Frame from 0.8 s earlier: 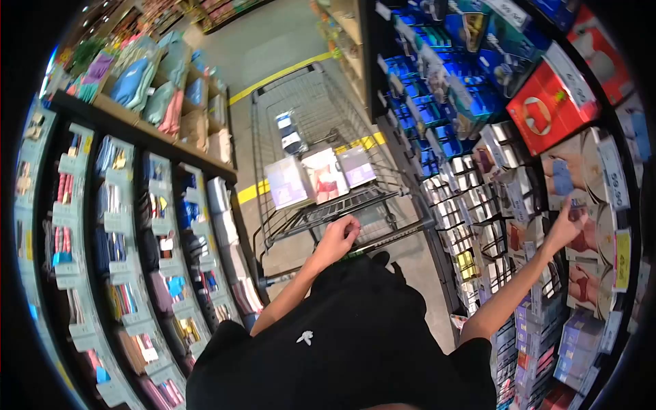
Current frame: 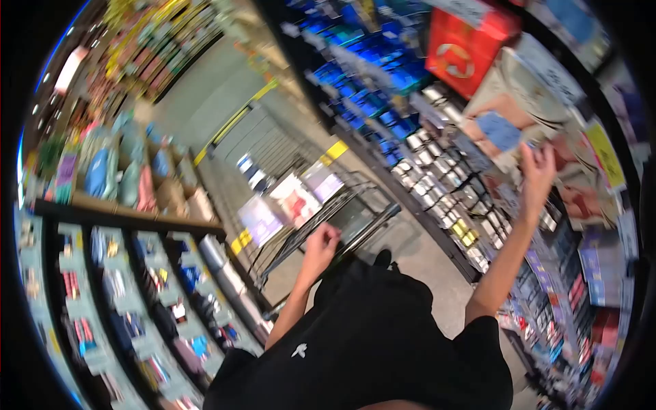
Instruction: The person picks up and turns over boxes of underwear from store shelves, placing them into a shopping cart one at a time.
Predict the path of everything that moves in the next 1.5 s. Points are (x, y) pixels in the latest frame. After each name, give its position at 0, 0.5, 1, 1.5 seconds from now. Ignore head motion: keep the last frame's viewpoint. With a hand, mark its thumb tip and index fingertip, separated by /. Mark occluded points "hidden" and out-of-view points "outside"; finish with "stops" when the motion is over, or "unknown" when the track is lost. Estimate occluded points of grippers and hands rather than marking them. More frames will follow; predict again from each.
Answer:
cream underwear box picturing blue boxers: (512, 115) (504, 116) (413, 160) (330, 205)
left hand: (336, 236)/(333, 237) (333, 237)/(331, 236) (326, 209)/(323, 203) (292, 183)/(286, 173)
right hand: (525, 143)/(532, 145) (523, 147)/(530, 140) (436, 184)/(438, 166) (362, 213)/(354, 198)

